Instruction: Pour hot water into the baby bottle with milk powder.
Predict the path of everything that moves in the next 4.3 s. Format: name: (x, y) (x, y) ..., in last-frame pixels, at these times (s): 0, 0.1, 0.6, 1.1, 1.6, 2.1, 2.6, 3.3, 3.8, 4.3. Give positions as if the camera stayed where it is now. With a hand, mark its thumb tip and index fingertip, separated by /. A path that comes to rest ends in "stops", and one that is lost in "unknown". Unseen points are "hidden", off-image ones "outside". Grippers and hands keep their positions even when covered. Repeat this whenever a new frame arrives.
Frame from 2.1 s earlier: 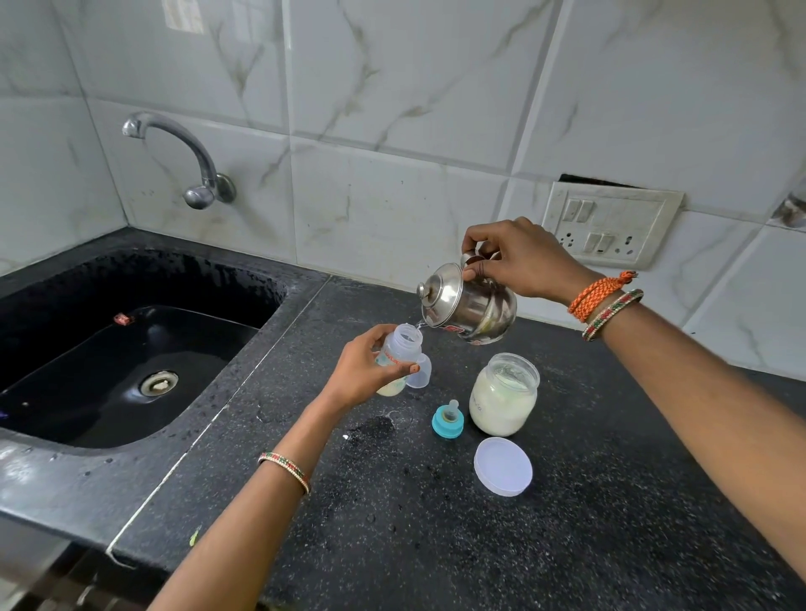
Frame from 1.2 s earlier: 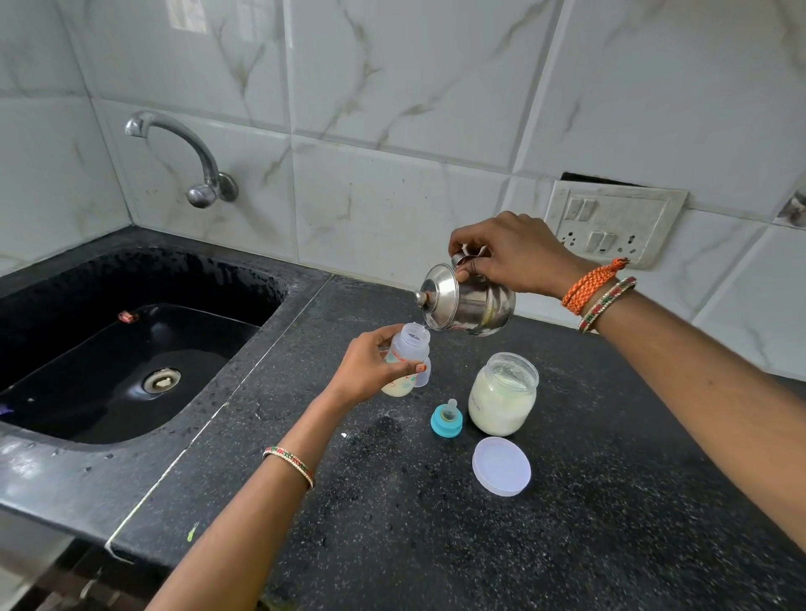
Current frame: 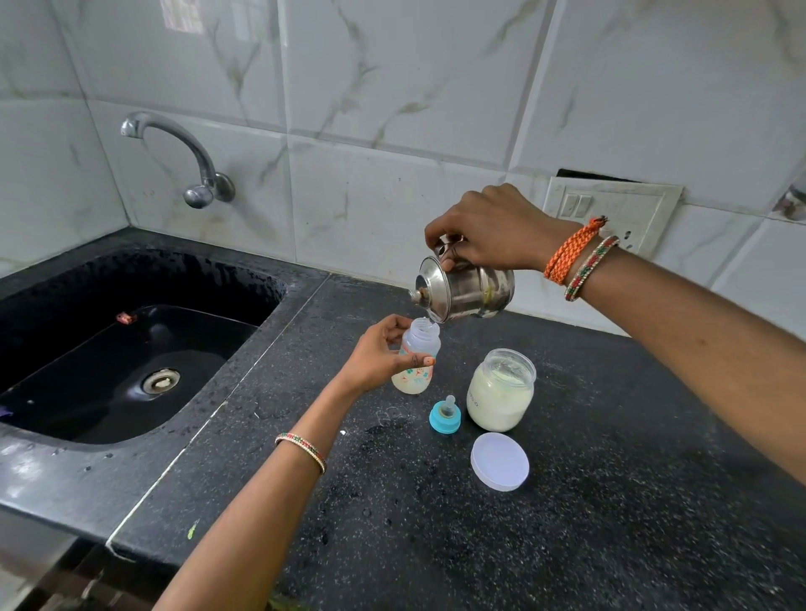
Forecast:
small steel kettle: (467, 289) (466, 288) (461, 283) (458, 282) (450, 288) (451, 294) (453, 312) (459, 306) (454, 286) (443, 292)
patterned baby bottle: (416, 358) (416, 358) (413, 360) (413, 359) (413, 360) (412, 359) (398, 361) (388, 384) stops
left hand: (431, 362)/(418, 331) (430, 362)/(417, 333) (424, 363)/(411, 336) (426, 363)/(413, 335) (429, 364)/(413, 335) (426, 364)/(411, 336) (413, 364)/(400, 331) (398, 392)/(388, 345) (410, 268)/(412, 274) (424, 268)/(423, 274)
right hand: (444, 238)/(430, 238) (443, 238)/(428, 238) (438, 234)/(426, 235) (433, 239)/(422, 240) (430, 249)/(420, 255) (433, 254)/(420, 254) (455, 283)/(459, 274) (491, 303)/(495, 303) (478, 285)/(480, 285) (465, 291)/(466, 288)

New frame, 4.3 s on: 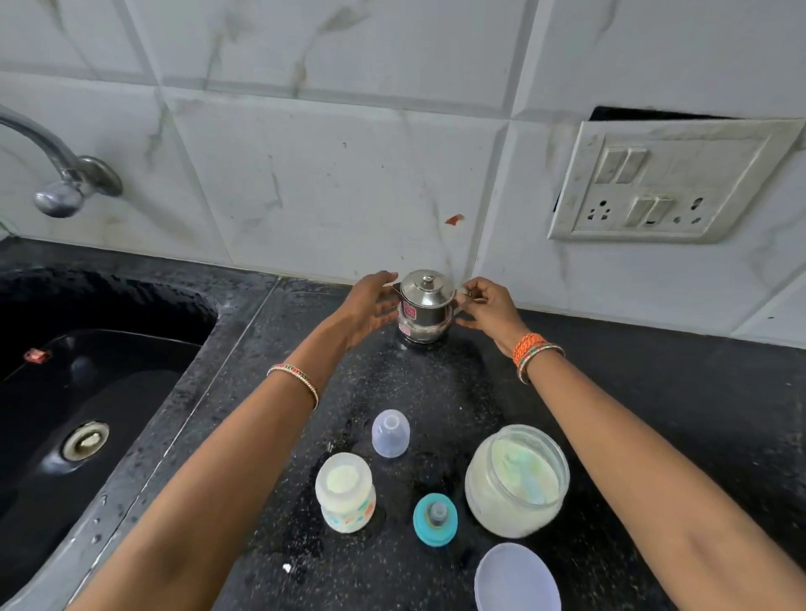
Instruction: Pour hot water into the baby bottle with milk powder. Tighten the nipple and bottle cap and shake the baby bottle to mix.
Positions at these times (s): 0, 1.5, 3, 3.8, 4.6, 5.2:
small steel kettle: (426, 309) (404, 389) stops
teal ring with nipple: (435, 519) (337, 470) (339, 467) (340, 465) (342, 477) (342, 468)
left hand: (395, 278)/(396, 281) (366, 520)/(351, 466) (369, 521)/(351, 467) (370, 521)/(352, 468) (370, 519)/(349, 466) (372, 521)/(353, 475)
right hand: (457, 299)/(458, 296) (346, 505)/(316, 465) (351, 514)/(311, 479) (324, 505)/(326, 456) (303, 463)/(339, 377) (336, 494)/(331, 402)

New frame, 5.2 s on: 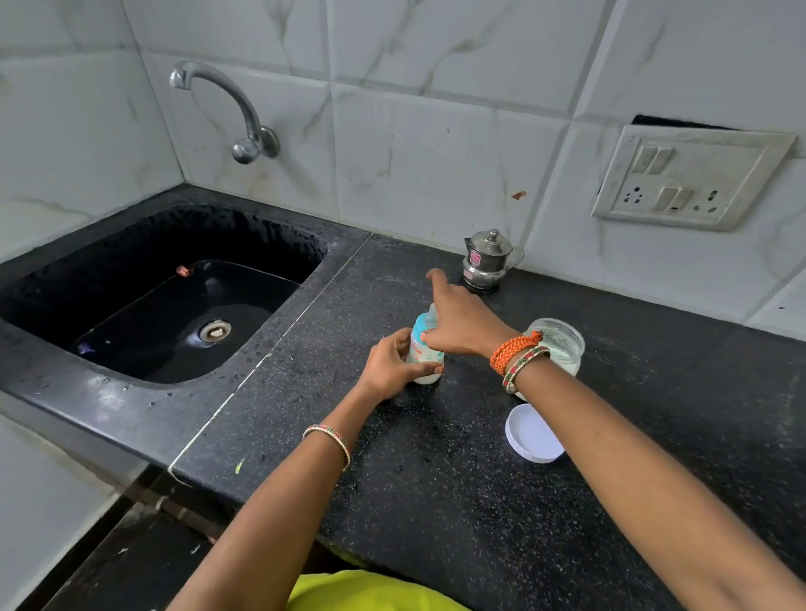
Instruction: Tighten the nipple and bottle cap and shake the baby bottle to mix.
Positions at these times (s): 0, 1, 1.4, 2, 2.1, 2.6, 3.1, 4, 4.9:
patterned baby bottle: (426, 358) (431, 366) (428, 370) (426, 364) (425, 362) (426, 365) (422, 365) (447, 318) (468, 258)
teal ring with nipple: (426, 326) (434, 336) (433, 335) (429, 334) (429, 332) (430, 335) (426, 338) (471, 284) (501, 205)
clear bottle cap: (455, 331) (455, 331) (455, 331) (455, 331) (455, 331) (454, 280) (430, 321) (484, 269) (517, 180)
left hand: (439, 371)/(427, 344) (431, 364)/(433, 353) (426, 380)/(432, 351) (440, 372)/(432, 334) (443, 373)/(436, 330) (440, 375)/(431, 341) (437, 381)/(427, 341) (434, 327)/(435, 310) (438, 236)/(485, 277)
right hand: (425, 331)/(428, 277) (417, 347)/(441, 324) (428, 354)/(416, 325) (454, 306)/(446, 307) (466, 298)/(474, 283) (438, 276)/(464, 260) (411, 326)/(428, 313) (451, 284)/(486, 247) (467, 225)/(519, 153)

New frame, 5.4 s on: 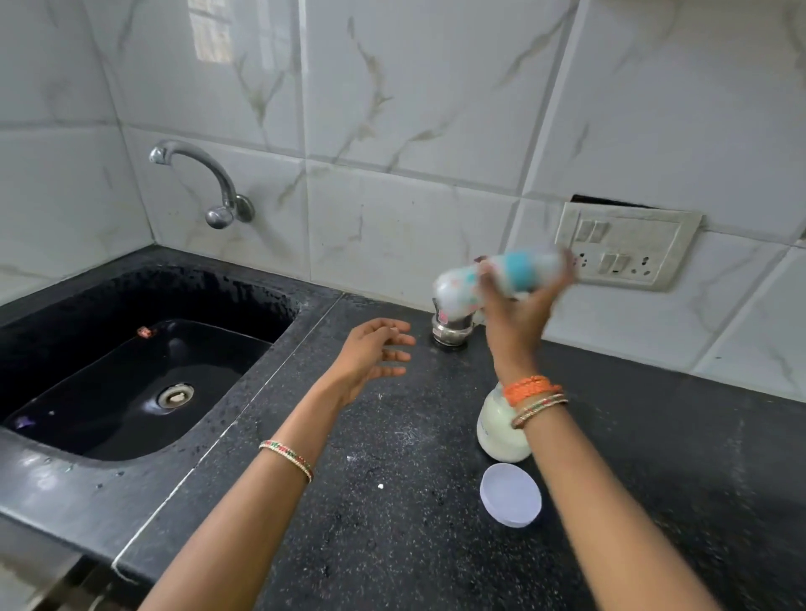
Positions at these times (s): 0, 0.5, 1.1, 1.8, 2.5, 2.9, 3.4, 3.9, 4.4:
patterned baby bottle: (466, 289) (504, 263) (450, 332) (435, 317) (408, 353) (483, 280) (474, 289) (453, 315) (455, 281)
teal ring with nipple: (518, 271) (558, 249) (474, 286) (465, 275) (425, 308) (540, 275) (503, 252) (464, 267) (510, 254)
clear bottle cap: (543, 267) (585, 243) (485, 263) (477, 257) (434, 284) (570, 270) (515, 228) (470, 244) (537, 246)
left hand: (396, 332)/(411, 330) (394, 310)/(414, 326) (411, 323)/(432, 330) (409, 307)/(442, 326) (388, 296)/(402, 297) (389, 319)/(406, 314) (389, 310)/(403, 300) stops
right hand: (481, 268)/(551, 238) (504, 252)/(573, 220) (460, 291)/(507, 237) (445, 287)/(494, 233) (402, 330)/(443, 257) (494, 266)/(572, 245) (465, 271)/(514, 205) (438, 298)/(457, 227) (479, 255)/(545, 231)

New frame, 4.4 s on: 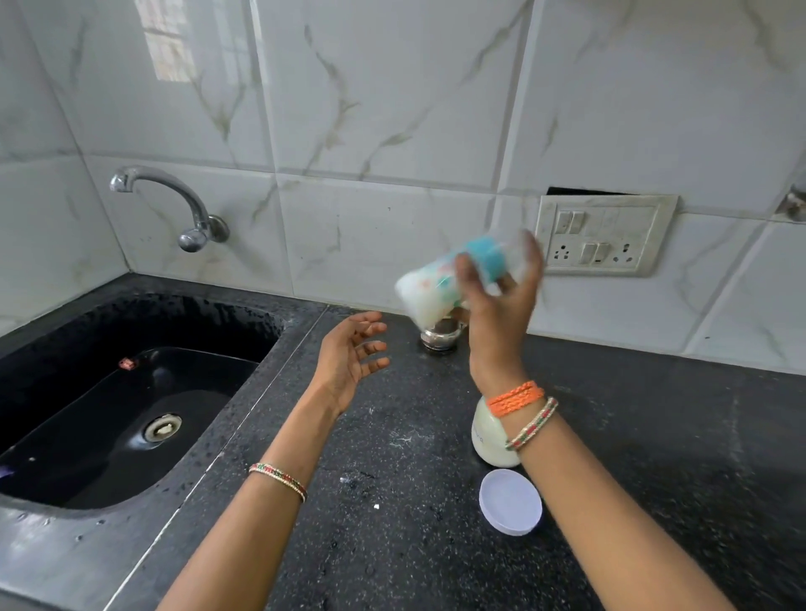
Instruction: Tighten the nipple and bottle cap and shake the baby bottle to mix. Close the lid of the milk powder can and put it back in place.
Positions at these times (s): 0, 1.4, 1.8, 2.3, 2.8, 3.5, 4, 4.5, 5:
patterned baby bottle: (431, 291) (406, 410) stops
teal ring with nipple: (484, 259) (407, 380) stops
clear bottle cap: (509, 249) (409, 365) stops
clear milk powder jar: (501, 430) (501, 430) (501, 430) (510, 423) (485, 431) stops
round lavender jar lid: (510, 501) (510, 501) (513, 515) (527, 390) (497, 399) (494, 401) (492, 400) (494, 399) (492, 393)
left hand: (366, 326)/(382, 318) (381, 425)/(396, 418) (443, 461)/(457, 460) (528, 448)/(475, 391) (504, 445)/(464, 399) (501, 450)/(465, 404) (502, 450)/(467, 407) (503, 452)/(467, 409) (498, 444)/(463, 411)
right hand: (452, 264)/(517, 232) (475, 487)/(472, 456) (508, 543)/(484, 481) (494, 400)/(518, 384) (491, 431)/(463, 369) (485, 431)/(453, 380) (463, 418)/(467, 380) (462, 412)/(458, 377) (459, 376)/(488, 377)

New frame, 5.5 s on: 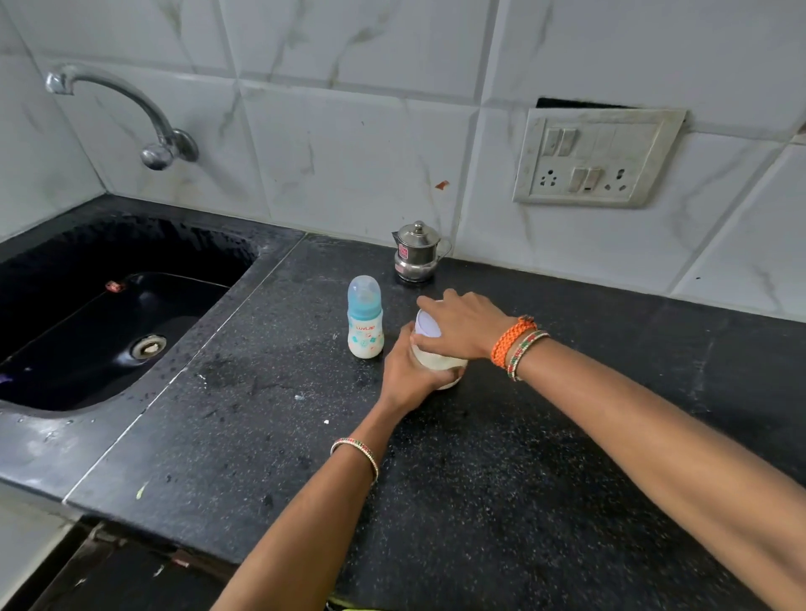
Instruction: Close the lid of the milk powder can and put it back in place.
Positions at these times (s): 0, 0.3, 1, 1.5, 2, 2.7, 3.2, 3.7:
patterned baby bottle: (365, 336) (365, 336) (365, 336) (365, 336) (365, 336) (365, 336) (365, 336) (409, 347)
teal ring with nipple: (364, 306) (364, 306) (364, 306) (364, 306) (364, 306) (364, 306) (364, 306) (413, 320)
clear bottle cap: (364, 290) (364, 290) (364, 290) (364, 290) (364, 290) (364, 290) (364, 290) (415, 304)
clear milk powder jar: (438, 352) (439, 352) (442, 357) (442, 358) (451, 348) (470, 264) stops
round lavender jar lid: (436, 322) (440, 322) (441, 331) (440, 329) (452, 314) (471, 237) stops
left hand: (462, 373)/(430, 325) (457, 377)/(424, 320) (459, 384)/(429, 331) (460, 383)/(428, 327) (465, 380)/(433, 322) (448, 321)/(444, 296) (351, 250)/(366, 237) (307, 336)/(317, 337)
right hand: (412, 334)/(424, 304) (452, 349)/(411, 322) (408, 309)/(469, 332) (431, 355)/(409, 325) (433, 330)/(436, 302) (477, 259)/(455, 237) (393, 312)/(401, 265) (398, 352)/(416, 323)

